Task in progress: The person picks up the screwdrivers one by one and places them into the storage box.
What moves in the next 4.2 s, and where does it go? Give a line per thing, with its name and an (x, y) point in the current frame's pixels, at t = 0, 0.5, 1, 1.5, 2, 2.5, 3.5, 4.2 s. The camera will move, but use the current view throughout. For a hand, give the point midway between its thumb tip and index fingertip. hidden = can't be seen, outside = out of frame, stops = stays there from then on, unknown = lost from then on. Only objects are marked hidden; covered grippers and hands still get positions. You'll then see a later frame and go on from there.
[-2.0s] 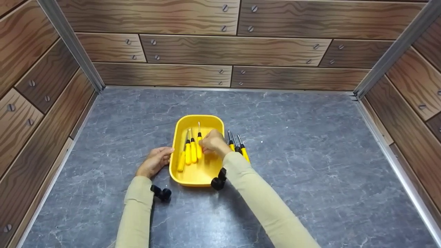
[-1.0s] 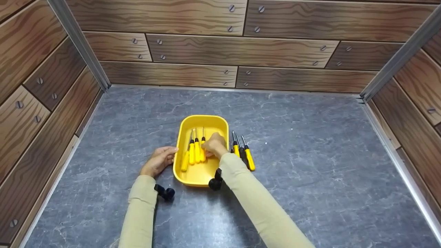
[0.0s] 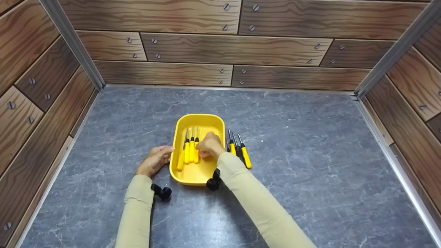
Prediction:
right hand: (206, 150) (202, 150) (203, 149) (209, 149) (214, 148) (222, 145) (236, 145) (245, 147)

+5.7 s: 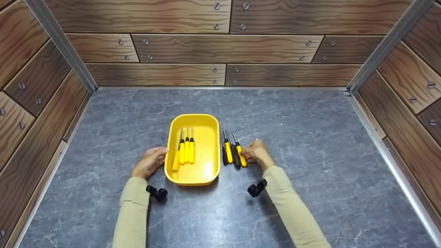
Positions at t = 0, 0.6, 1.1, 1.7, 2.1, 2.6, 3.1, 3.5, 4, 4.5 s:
yellow-handled screwdriver: (240, 149) (239, 149) (240, 149) (242, 148) (242, 148) (241, 147) (240, 145) (238, 143) (236, 142) (233, 141)
right hand: (248, 156) (248, 156) (249, 155) (251, 154) (249, 156) (249, 155) (248, 153) (246, 152) (244, 150) (241, 148)

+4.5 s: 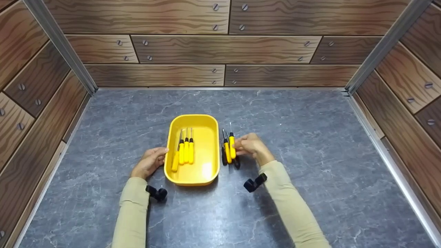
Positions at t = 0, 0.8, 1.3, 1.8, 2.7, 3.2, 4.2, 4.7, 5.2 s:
yellow-handled screwdriver: (232, 141) (228, 138) (224, 137) (222, 136) (214, 137) (209, 138) (205, 139) (204, 139) (200, 140)
right hand: (240, 148) (236, 146) (232, 144) (229, 144) (222, 145) (217, 146) (214, 146) (212, 146) (208, 149)

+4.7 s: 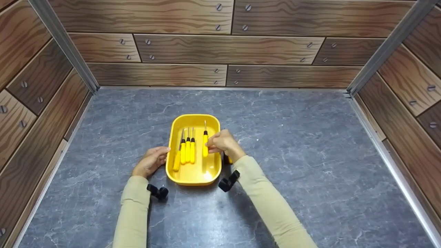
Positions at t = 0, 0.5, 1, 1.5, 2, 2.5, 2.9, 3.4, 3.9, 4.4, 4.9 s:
yellow-handled screwdriver: (205, 138) (202, 140) (200, 142) (200, 142) stops

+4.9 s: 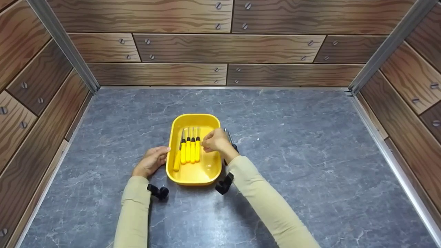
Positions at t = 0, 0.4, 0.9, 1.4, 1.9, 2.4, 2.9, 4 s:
right hand: (209, 146) (210, 145) (215, 144) (223, 144) (228, 144) (233, 146) (236, 149) (242, 157)

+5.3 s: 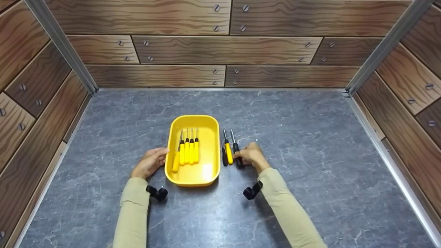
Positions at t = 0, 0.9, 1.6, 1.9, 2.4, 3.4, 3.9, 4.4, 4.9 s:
black-handled screwdriver: (236, 149) (238, 146) (237, 145) (236, 143) (233, 142) (227, 139) (226, 139) (223, 139) (220, 140)
right hand: (244, 158) (245, 157) (242, 156) (241, 154) (239, 153) (234, 150) (231, 149) (228, 150) (225, 150)

